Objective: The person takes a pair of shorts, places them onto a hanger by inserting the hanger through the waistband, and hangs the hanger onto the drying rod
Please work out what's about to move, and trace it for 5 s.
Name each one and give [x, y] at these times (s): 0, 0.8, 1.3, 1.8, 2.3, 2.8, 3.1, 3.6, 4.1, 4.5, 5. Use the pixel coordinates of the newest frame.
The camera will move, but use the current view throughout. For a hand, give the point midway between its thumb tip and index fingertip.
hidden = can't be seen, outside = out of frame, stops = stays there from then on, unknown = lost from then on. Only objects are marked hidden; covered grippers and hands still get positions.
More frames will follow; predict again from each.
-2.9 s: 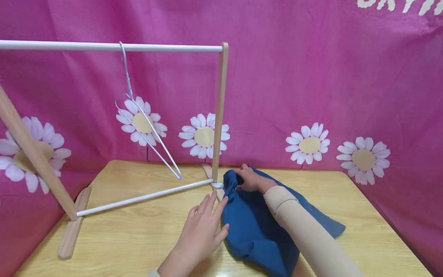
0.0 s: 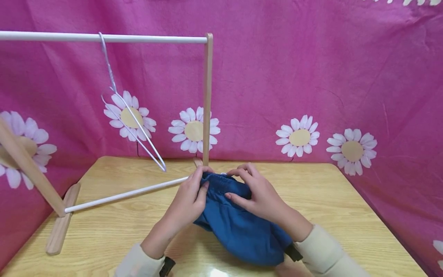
dark blue drawstring shorts: [242, 223] [235, 217] [232, 219] [232, 218] [236, 213] [242, 202] [249, 185] [268, 168] [257, 188] [248, 207] [242, 209]
left hand: [214, 175] [201, 168] [193, 171] [200, 182] [191, 176] [188, 163] [201, 155] [219, 133] [211, 128] [221, 169] [206, 164]
right hand: [229, 183] [229, 183] [233, 193] [238, 189] [256, 179] [274, 147] [290, 121] [333, 95] [314, 109] [288, 141] [274, 157]

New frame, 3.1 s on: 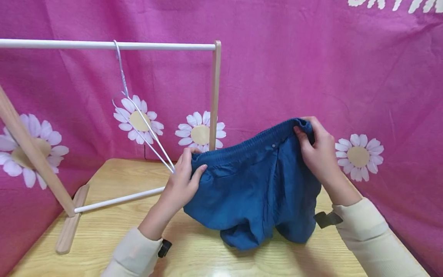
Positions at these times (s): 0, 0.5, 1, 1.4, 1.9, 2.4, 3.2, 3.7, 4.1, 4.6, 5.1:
dark blue drawstring shorts: [255, 189] [275, 172] [264, 191] [254, 211] [248, 213] [242, 221] [236, 228] [236, 231] [235, 232] [238, 228] [235, 224]
left hand: [207, 158] [227, 137] [219, 132] [228, 172] [213, 167] [218, 174] [233, 179] [231, 187] [233, 195] [226, 193] [212, 184]
right hand: [296, 125] [339, 101] [320, 114] [294, 146] [280, 161] [259, 175] [235, 188] [233, 196] [236, 178] [244, 176] [265, 165]

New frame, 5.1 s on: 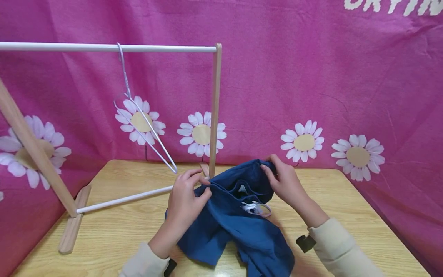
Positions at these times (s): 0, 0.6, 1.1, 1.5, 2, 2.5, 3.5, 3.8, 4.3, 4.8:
dark blue drawstring shorts: [235, 223] [219, 204] [210, 197] [211, 196] [227, 186] [248, 170] [249, 196] [246, 201] [248, 201] [248, 192]
left hand: [212, 183] [196, 163] [195, 162] [195, 159] [198, 151] [206, 137] [200, 158] [200, 164] [198, 170] [193, 152]
right hand: [264, 165] [272, 154] [278, 156] [274, 158] [283, 140] [298, 126] [285, 160] [283, 164] [286, 164] [291, 152]

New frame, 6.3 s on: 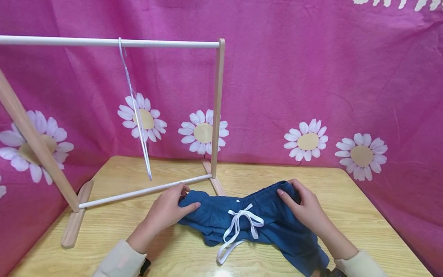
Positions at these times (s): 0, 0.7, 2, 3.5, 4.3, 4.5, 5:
white wire hanger: [138, 119] [138, 119] [109, 111] [140, 130] [195, 176] [196, 178] [193, 181]
left hand: [199, 195] [155, 154] [132, 107] [144, 122] [196, 173] [195, 174] [192, 177]

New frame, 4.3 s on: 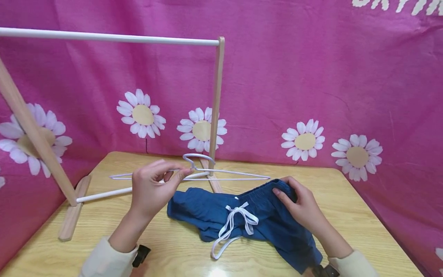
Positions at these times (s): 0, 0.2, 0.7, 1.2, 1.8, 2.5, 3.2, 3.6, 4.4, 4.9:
white wire hanger: [192, 173] [193, 175] [190, 178] [189, 176] [190, 177] [194, 179] [200, 184] [207, 187] [211, 185] [215, 183]
left hand: [193, 170] [192, 170] [189, 173] [186, 172] [188, 173] [191, 176] [198, 180] [206, 183] [212, 175] [217, 173]
right hand: [275, 186] [276, 185] [275, 187] [275, 188] [275, 190] [275, 191] [272, 193] [268, 194] [263, 193] [254, 187]

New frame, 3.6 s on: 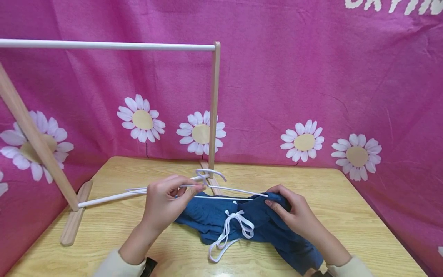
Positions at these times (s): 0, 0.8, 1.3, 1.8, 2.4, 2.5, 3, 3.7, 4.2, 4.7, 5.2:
dark blue drawstring shorts: [249, 224] [249, 223] [246, 219] [247, 219] [246, 218] [246, 216] [247, 216] [249, 217] [246, 210] [243, 207] [242, 207]
white wire hanger: [206, 189] [210, 187] [215, 185] [216, 186] [227, 179] [231, 175] [242, 165] [247, 164] [252, 160] [252, 162] [256, 166]
left hand: [205, 185] [210, 177] [215, 175] [217, 175] [203, 169] [198, 165] [178, 165] [201, 196] [194, 170] [185, 157] [182, 157]
right hand: [267, 196] [262, 194] [253, 188] [248, 186] [258, 182] [263, 180] [273, 176] [278, 176] [282, 174] [284, 174] [286, 180]

